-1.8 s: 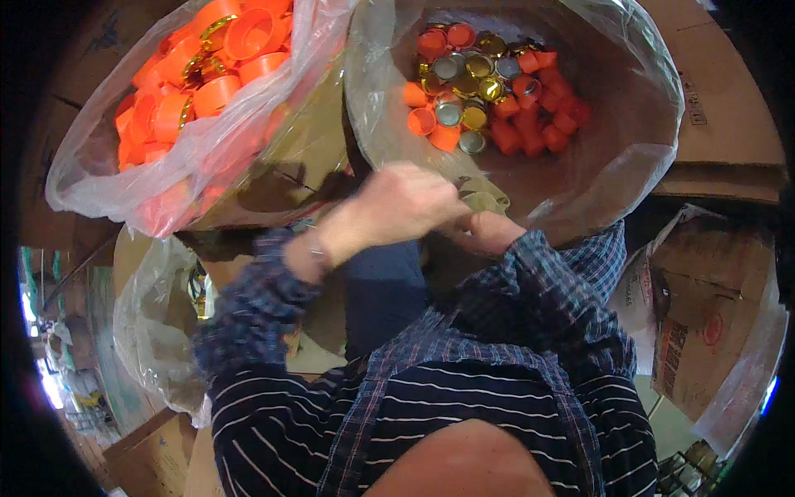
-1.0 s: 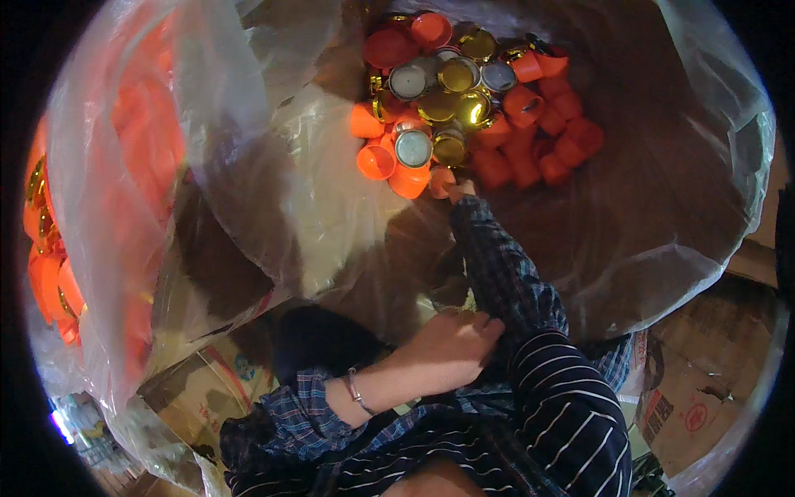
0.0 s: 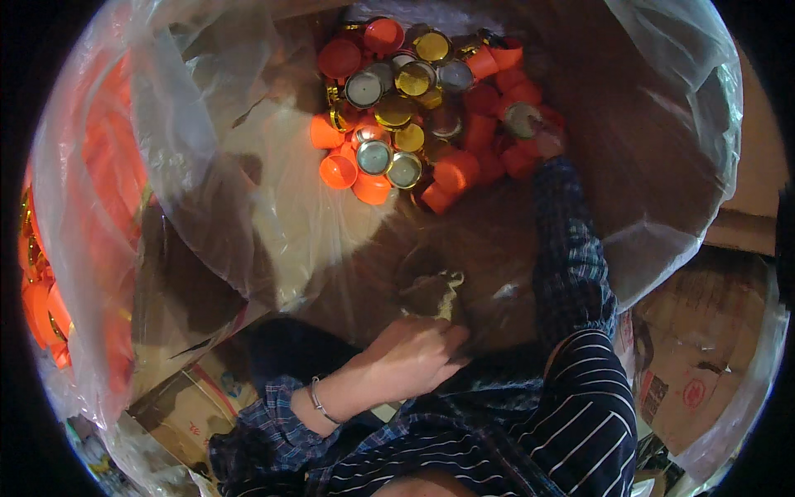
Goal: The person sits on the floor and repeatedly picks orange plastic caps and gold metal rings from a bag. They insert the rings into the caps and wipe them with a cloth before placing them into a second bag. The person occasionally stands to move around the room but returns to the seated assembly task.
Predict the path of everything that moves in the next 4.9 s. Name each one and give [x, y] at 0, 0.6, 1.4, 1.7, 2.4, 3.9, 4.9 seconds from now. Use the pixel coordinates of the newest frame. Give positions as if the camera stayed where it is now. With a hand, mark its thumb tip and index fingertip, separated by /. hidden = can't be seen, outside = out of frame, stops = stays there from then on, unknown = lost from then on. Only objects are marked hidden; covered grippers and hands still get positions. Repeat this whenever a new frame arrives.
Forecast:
orange plastic cap with handle: hidden [512, 160] [431, 417] [423, 417] [445, 445] [404, 400] [367, 433]
gold metal ring lid: hidden hidden [546, 363] [456, 430] [478, 448] [431, 400] [406, 427]
left hand: [458, 361]/[455, 342] [462, 335]/[460, 311] [406, 419]/[420, 379] [394, 409]/[386, 382] [441, 460]/[433, 430] [371, 360]/[406, 345] [330, 436]/[369, 399]
right hand: [516, 125]/[514, 123] [482, 176]/[486, 172] [553, 369]/[556, 343] [436, 441]/[476, 416] [531, 422]/[466, 383] [416, 408]/[424, 390] [391, 427]/[405, 396]

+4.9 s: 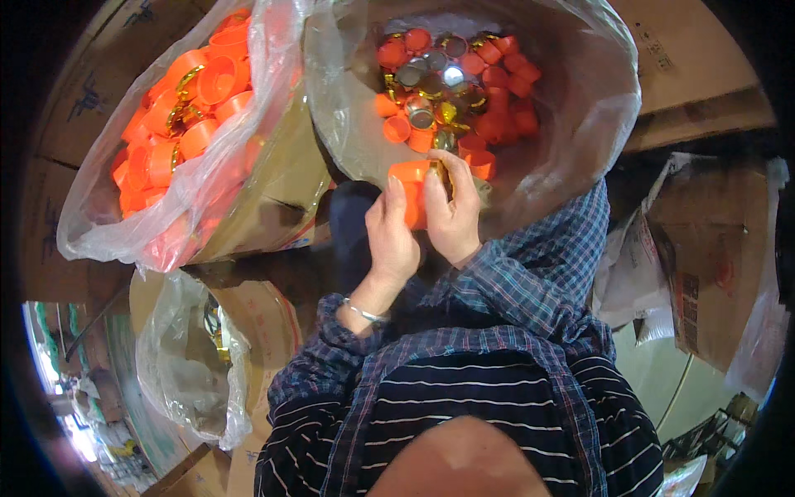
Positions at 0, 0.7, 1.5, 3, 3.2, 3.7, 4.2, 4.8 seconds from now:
beige cloth glove: hidden [460, 184] [460, 184] [427, 161] [432, 156] [417, 172] [464, 197] [459, 216]
orange plastic cap with handle: [479, 164] [477, 160] [448, 154] hidden [422, 197] [429, 206] [446, 230] [443, 243]
left hand: [389, 179]/[415, 170] [172, 87]/[154, 83] [445, 171]/[427, 132] [436, 197]/[413, 170] [437, 198]/[413, 170] [448, 205]/[423, 165] [447, 246]/[435, 205] [443, 254]/[438, 217]
right hand: [427, 174]/[436, 153] [463, 187]/[466, 182] [469, 135]/[461, 135] [435, 195]/[425, 175] [435, 190]/[426, 171] [437, 195]/[427, 174] [462, 201]/[449, 196] [453, 221]/[440, 219]

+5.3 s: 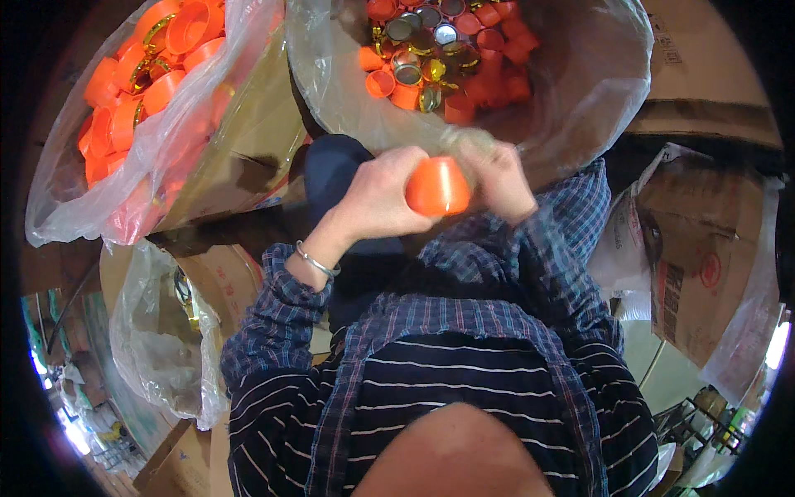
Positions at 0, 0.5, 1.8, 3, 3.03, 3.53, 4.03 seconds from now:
beige cloth glove: [470, 149] [444, 145] [414, 211] stops
orange plastic cap with handle: [437, 186] [380, 74] [431, 116] [424, 154] [422, 154] [428, 148] [434, 147]
gold metal ring lid: hidden hidden [465, 117] [444, 159] [444, 158] [455, 147] [459, 143]
left hand: [434, 209]/[422, 165] [366, 72]/[373, 76] [416, 95]/[428, 91] [415, 119]/[434, 123] [416, 118]/[434, 123] [423, 131]/[440, 131] [393, 110]/[426, 110]
right hand: [467, 140]/[453, 136] [445, 179]/[449, 173] [478, 99]/[472, 86] [440, 156]/[450, 116] [439, 157]/[444, 118] [459, 133]/[454, 107] [471, 106]/[441, 108]

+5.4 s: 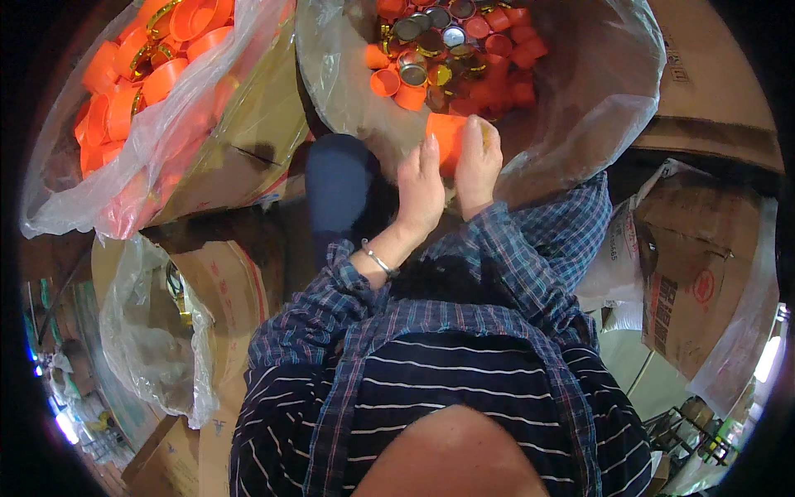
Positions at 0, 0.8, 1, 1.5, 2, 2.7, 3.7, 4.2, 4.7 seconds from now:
beige cloth glove: [450, 196] [450, 196] [454, 180] [460, 156] [466, 139] [466, 218] [430, 228] [431, 229] [481, 181]
orange plastic cap with handle: [447, 144] [438, 153] [456, 140] [405, 132] [402, 163] [411, 197] [406, 209] [413, 199] [420, 189]
gold metal ring lid: [481, 139] [456, 152] [488, 137] [427, 144] [408, 187] [409, 231] hidden hidden [423, 227]
left hand: [432, 139]/[441, 145] [419, 125]/[441, 124] [441, 129]/[450, 133] [362, 112]/[391, 105] [367, 118]/[394, 146] [381, 126]/[395, 168] [419, 154]/[422, 191] [442, 163]/[429, 201] [361, 139]/[379, 180]
right hand: [470, 124]/[472, 117] [458, 143]/[461, 117] [476, 125]/[482, 112] [447, 177]/[459, 170] [484, 150]/[475, 147] [457, 208]/[445, 198] [431, 229]/[428, 215] [428, 223]/[432, 208] [522, 148]/[505, 119]

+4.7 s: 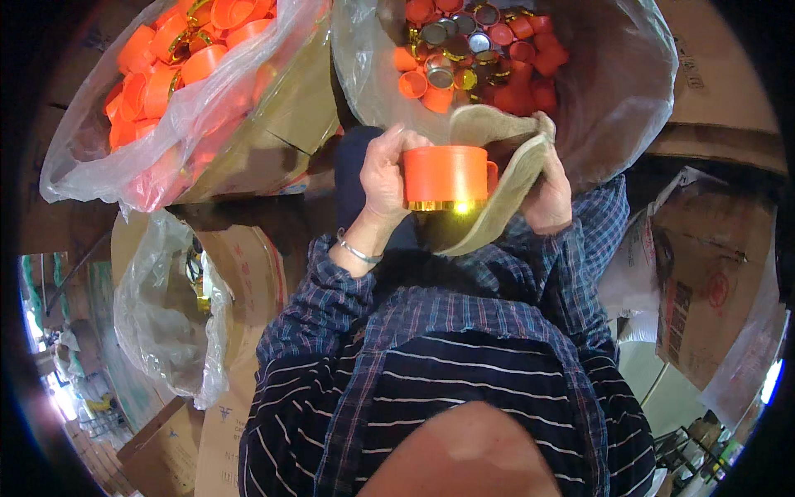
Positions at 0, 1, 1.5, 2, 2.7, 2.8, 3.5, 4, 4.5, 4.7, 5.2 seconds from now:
beige cloth glove: [503, 174] [477, 140] [484, 143] [479, 148] [495, 134] [509, 121] [520, 131] [493, 176] [479, 171] stops
orange plastic cap with handle: [446, 175] [454, 162] [463, 164] [437, 123] [452, 140] [457, 142] outside hidden hidden hidden hidden
gold metal ring lid: [447, 211] hidden hidden hidden [459, 117] [462, 119] outside hidden hidden hidden hidden
orange plastic cap with handle: [485, 115] [485, 115] [485, 115] [485, 115] [485, 115] [485, 115] [485, 115] [485, 115] [486, 115] [487, 120] [439, 79]
left hand: [393, 126]/[408, 166] [454, 153]/[446, 162] [465, 170]/[452, 177] [438, 138]/[436, 152] [423, 134]/[446, 123] [417, 138]/[438, 125] [207, 23]/[198, 31] [340, 55]/[406, 45] [385, 64]/[411, 71] [399, 64]/[411, 71] [439, 91]/[437, 97]
right hand: [542, 144]/[526, 118] [475, 159]/[474, 148] [498, 136]/[477, 133] [472, 197]/[474, 176] [478, 166]/[493, 131] [496, 145]/[498, 119] [562, 126]/[550, 106] [475, 189]/[485, 178] [473, 136]/[484, 132] [470, 130]/[485, 127] [469, 106]/[477, 106]

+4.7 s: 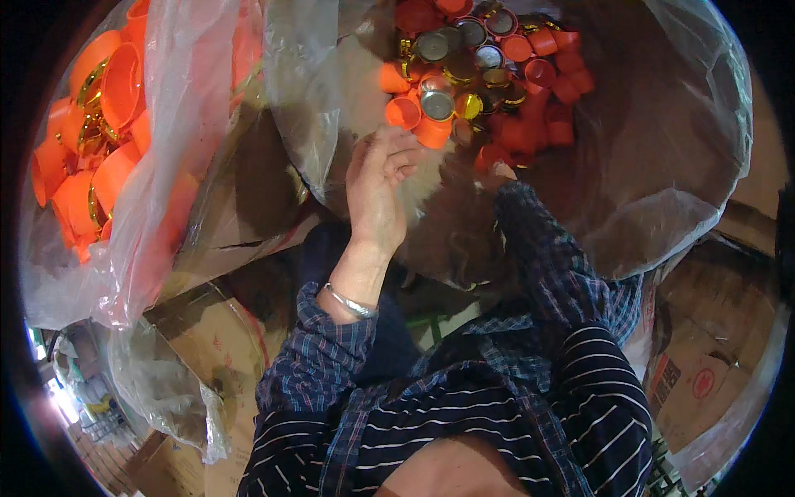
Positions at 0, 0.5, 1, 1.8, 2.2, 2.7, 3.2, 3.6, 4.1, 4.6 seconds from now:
orange plastic cap with handle: [492, 159] [438, 169] [392, 141] [444, 221] [467, 211] [496, 247] [485, 237] [498, 227] [447, 202] [457, 147]
gold metal ring lid: hidden hidden [476, 149] [491, 180] [506, 202] [524, 228] [521, 201] [541, 200] [493, 183] [453, 172]
left hand: [380, 129]/[398, 130] [437, 169]/[433, 172] [369, 144]/[381, 137] [444, 159]/[458, 146] [485, 174]/[481, 154] [523, 264]/[500, 183] [490, 174]/[501, 162] [495, 195]/[506, 196] [476, 198]/[462, 202] [481, 225]/[470, 207]
right hand: [470, 166]/[488, 159] [471, 142]/[481, 140] [467, 161]/[466, 141] [470, 185]/[492, 143] [523, 155]/[483, 143] [555, 171]/[512, 167] [528, 199]/[538, 165] [530, 183]/[529, 168] [495, 171]/[505, 167] [496, 156]/[514, 135]

